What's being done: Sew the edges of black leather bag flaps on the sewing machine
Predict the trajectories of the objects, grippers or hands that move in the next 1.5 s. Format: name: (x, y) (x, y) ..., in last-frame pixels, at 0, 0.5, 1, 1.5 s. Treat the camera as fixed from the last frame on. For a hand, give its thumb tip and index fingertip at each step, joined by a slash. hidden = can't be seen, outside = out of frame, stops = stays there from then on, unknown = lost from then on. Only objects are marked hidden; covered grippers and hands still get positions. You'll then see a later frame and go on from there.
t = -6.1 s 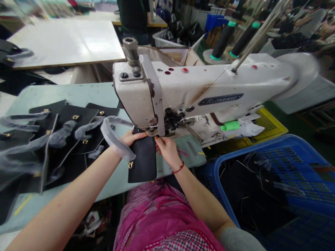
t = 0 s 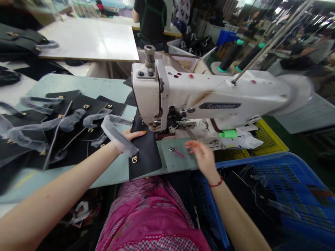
right hand: (202, 143)/(195, 141) (151, 142)/(157, 153) (152, 141)/(158, 152) (152, 139)/(157, 149)

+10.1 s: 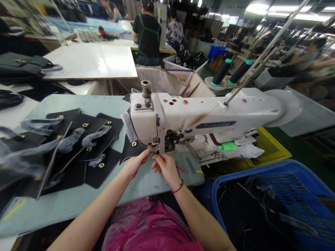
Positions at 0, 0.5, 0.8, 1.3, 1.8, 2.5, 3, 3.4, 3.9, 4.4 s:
black leather bag flap with plastic-wrapped handle: (133, 138) (130, 139) (132, 144) (127, 146) (123, 141) (115, 155) (117, 172) (117, 173) (117, 170) (118, 165)
left hand: (149, 150)/(148, 158) (149, 148)/(149, 155) (149, 150)/(153, 156) (146, 173)/(150, 171) (132, 159)/(140, 139) (135, 164)/(143, 146) (144, 169)/(142, 149) (145, 167)/(142, 147) (145, 162)/(143, 146) (143, 152)/(143, 149)
right hand: (156, 155)/(152, 160) (156, 160)/(153, 164) (157, 162)/(153, 166) (156, 160)/(152, 161) (147, 153)/(149, 164) (149, 154)/(151, 166) (152, 152)/(157, 162) (158, 173)/(159, 181) (157, 173)/(155, 184) (155, 163)/(152, 173)

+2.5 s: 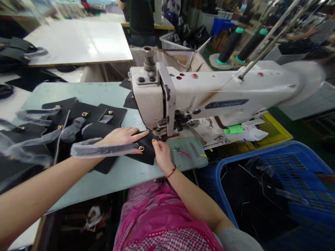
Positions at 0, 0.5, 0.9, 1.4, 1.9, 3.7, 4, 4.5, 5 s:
black leather bag flap with plastic-wrapped handle: (120, 142) (124, 158) (124, 159) (124, 156) (124, 151) (121, 142) (120, 144) (122, 153) (136, 169)
left hand: (141, 150)/(147, 133) (150, 154)/(147, 135) (151, 152)/(147, 134) (150, 148)/(147, 132) (147, 138)/(147, 135) (154, 136)/(152, 145) (153, 134)/(152, 143) (152, 135)/(156, 142) (153, 144)/(162, 145)
right hand: (154, 140)/(157, 151) (157, 138)/(162, 148) (165, 157)/(166, 165) (163, 157)/(162, 167) (161, 148)/(159, 158) (157, 139)/(154, 145) (159, 146)/(156, 152) (160, 151)/(157, 157) (164, 144)/(162, 150)

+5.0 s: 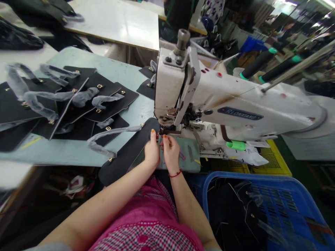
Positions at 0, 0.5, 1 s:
left hand: (154, 133)/(162, 138) (156, 121)/(158, 115) unknown
right hand: (164, 137)/(160, 142) (154, 128)/(153, 139) (154, 130)/(155, 140)

